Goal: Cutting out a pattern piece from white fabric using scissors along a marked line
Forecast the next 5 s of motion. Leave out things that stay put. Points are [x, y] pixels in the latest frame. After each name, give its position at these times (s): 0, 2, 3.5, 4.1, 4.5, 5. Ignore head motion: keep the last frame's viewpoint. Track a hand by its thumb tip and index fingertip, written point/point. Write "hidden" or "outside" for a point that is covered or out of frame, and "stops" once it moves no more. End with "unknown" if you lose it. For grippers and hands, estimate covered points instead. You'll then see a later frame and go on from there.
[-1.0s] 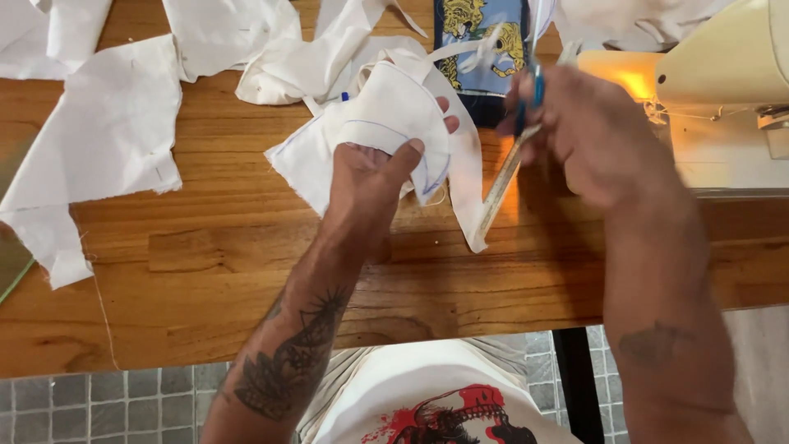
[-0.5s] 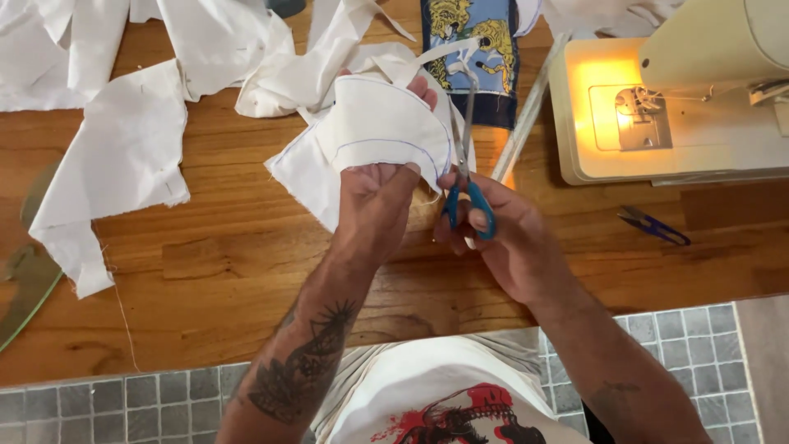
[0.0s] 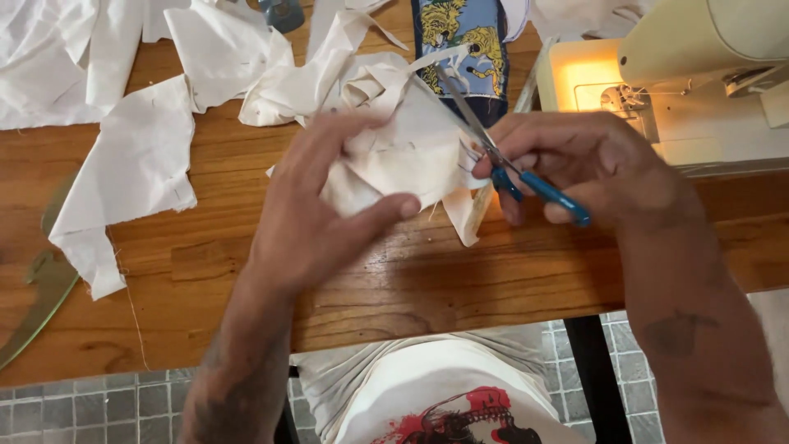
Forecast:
blue-handled scissors: [498, 158] hidden [444, 336] [432, 309] stops
white fabric pattern piece with blue outline: [401, 154] [369, 150] [366, 167] [371, 170] [374, 173] [378, 173]
left hand: [420, 212]/[400, 139] [372, 156]/[310, 85] [399, 251]/[400, 249] [400, 263]/[403, 257] [412, 266]/[418, 252] [416, 270]/[422, 264]

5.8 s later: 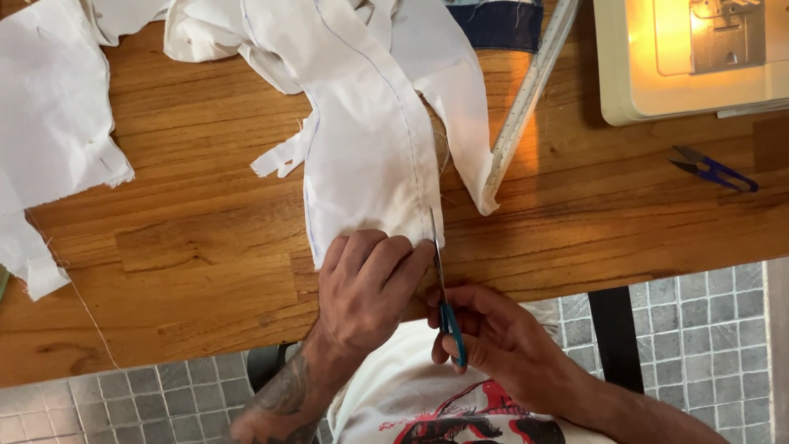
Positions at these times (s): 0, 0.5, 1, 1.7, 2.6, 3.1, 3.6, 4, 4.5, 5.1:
blue-handled scissors: [443, 295] [442, 300] [446, 295] [449, 293] [454, 289] [456, 283] [458, 273] [460, 268] [459, 262] [462, 272]
white fabric pattern piece with blue outline: [365, 130] [363, 132] [369, 131] [371, 143] [372, 141] [375, 135] [375, 139] [377, 140] [377, 144] [383, 140]
left hand: [418, 252]/[427, 245] [416, 254]/[425, 247] [424, 259]/[431, 251] [439, 271]/[436, 253] [423, 246]/[432, 232] [428, 248]/[438, 235] [443, 260]/[441, 239] [438, 262]/[440, 245] [443, 266]/[439, 250] [384, 214]/[356, 218]
right hand: [448, 343]/[433, 310] [447, 347]/[434, 313] [448, 340]/[428, 301] [451, 341]/[436, 304] [459, 338]/[441, 298] [462, 332]/[444, 290] [466, 317]/[449, 280] [467, 312]/[451, 278] [469, 306]/[453, 271] [469, 321]/[453, 282]

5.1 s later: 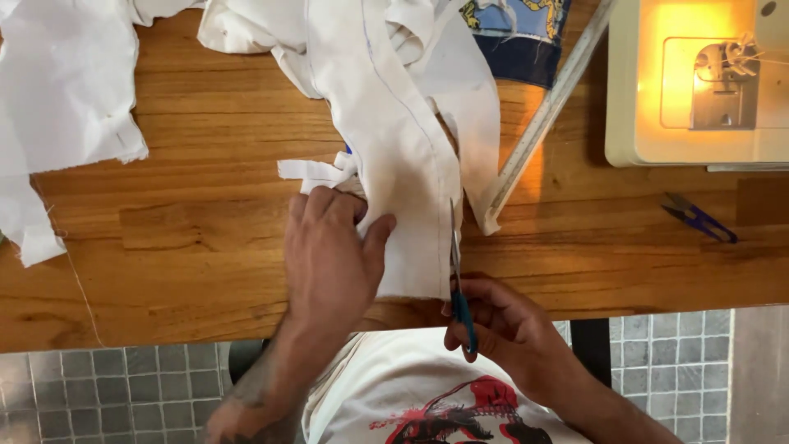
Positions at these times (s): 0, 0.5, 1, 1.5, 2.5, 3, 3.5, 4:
white fabric pattern piece with blue outline: [397, 150] [399, 159] [403, 165] [398, 173] [393, 173] stops
left hand: [389, 221]/[361, 222] [438, 232]/[356, 190] [454, 247]/[437, 213] [447, 256]/[430, 223] [450, 232]/[429, 227] [452, 244]/[430, 210] [453, 253]/[435, 230] [421, 239]/[364, 225]
right hand: [460, 334]/[447, 295] [463, 348]/[448, 305] [465, 343]/[446, 298] [466, 351]/[446, 307] [461, 350]/[448, 312] [462, 345]/[444, 298] [465, 342]/[445, 298] [465, 349]/[448, 309]

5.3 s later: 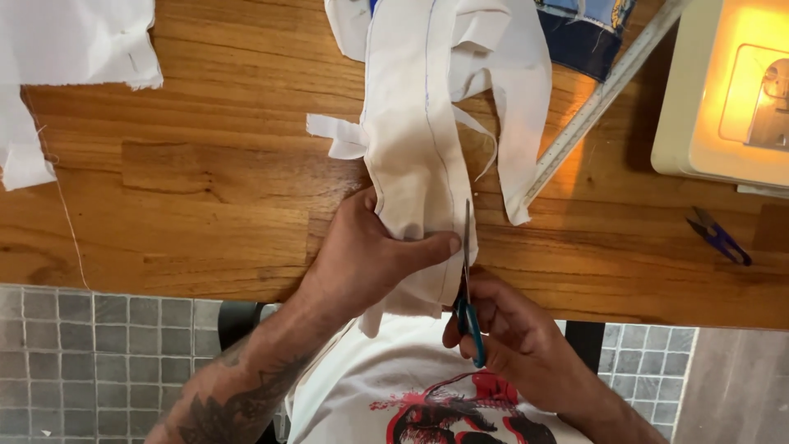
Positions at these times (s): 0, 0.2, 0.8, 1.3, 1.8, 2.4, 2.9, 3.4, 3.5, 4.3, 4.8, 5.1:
white fabric pattern piece with blue outline: [414, 166] [414, 168] [418, 169] [420, 170] [420, 174] [415, 174] [416, 178] [410, 180] [410, 181] [414, 184] [423, 187] [421, 194]
left hand: [460, 241]/[435, 211] [458, 241]/[431, 212] [460, 231]/[415, 196] [462, 232]/[437, 199] [462, 234]/[445, 211] [455, 238]/[438, 213] [462, 234]/[448, 217] [458, 235]/[443, 211] [457, 234]/[444, 214] [453, 244]/[441, 212] [455, 215]/[409, 182] [460, 230]/[452, 202]

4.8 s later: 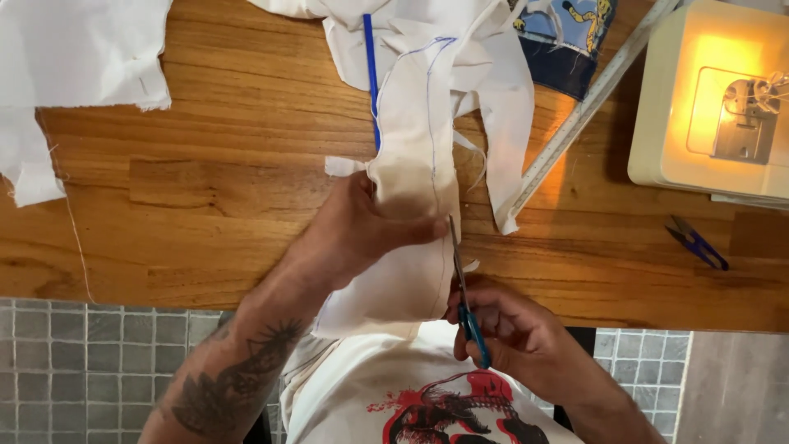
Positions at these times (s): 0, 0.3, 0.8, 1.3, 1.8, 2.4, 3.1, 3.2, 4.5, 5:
blue-handled scissors: [464, 298] [461, 290] [460, 288] [459, 290] [455, 289] [461, 292] [459, 286] stops
white fabric pattern piece with blue outline: [413, 197] [411, 204] [412, 208] [414, 220] [413, 224] [421, 224] [425, 224] [423, 223] [429, 222] [430, 223]
left hand: [444, 223]/[400, 193] [449, 238]/[441, 211] [447, 243]/[438, 209] [447, 257]/[442, 226] [448, 267]/[439, 224] [453, 246]/[434, 170] [452, 249]/[428, 168] [452, 248]/[427, 168] [456, 233]/[448, 199] [456, 235]/[448, 191]
right hand: [470, 344]/[454, 304] [466, 338]/[447, 297] [466, 339]/[446, 298] [465, 341]/[444, 296] [459, 340]/[440, 294] [466, 343]/[447, 296] [457, 334]/[441, 291] stops

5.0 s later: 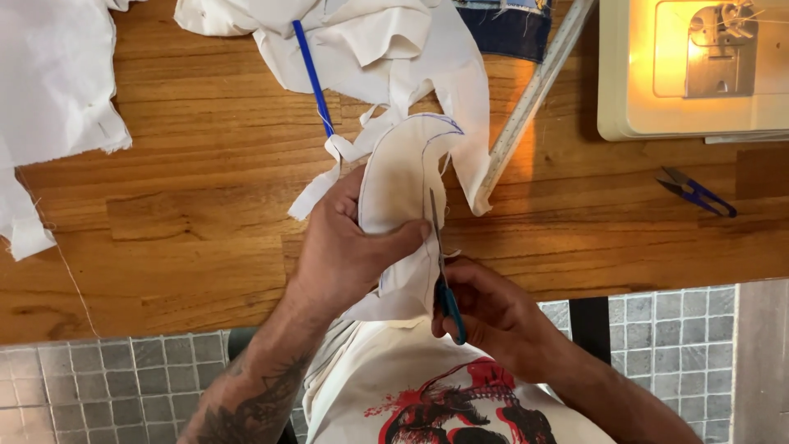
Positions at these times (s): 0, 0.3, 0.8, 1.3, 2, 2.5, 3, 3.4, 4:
white fabric pattern piece with blue outline: [399, 216] [401, 216] [402, 230] [408, 234] [407, 233] [407, 229] [397, 241] [400, 234] [402, 231]
left hand: [425, 225]/[414, 181] [428, 230]/[417, 188] [433, 240]/[415, 199] [428, 218]/[419, 189] [423, 216]/[397, 171] [422, 222]/[388, 172] [411, 210]/[389, 181] [419, 215]/[417, 197] [417, 215]/[411, 196]

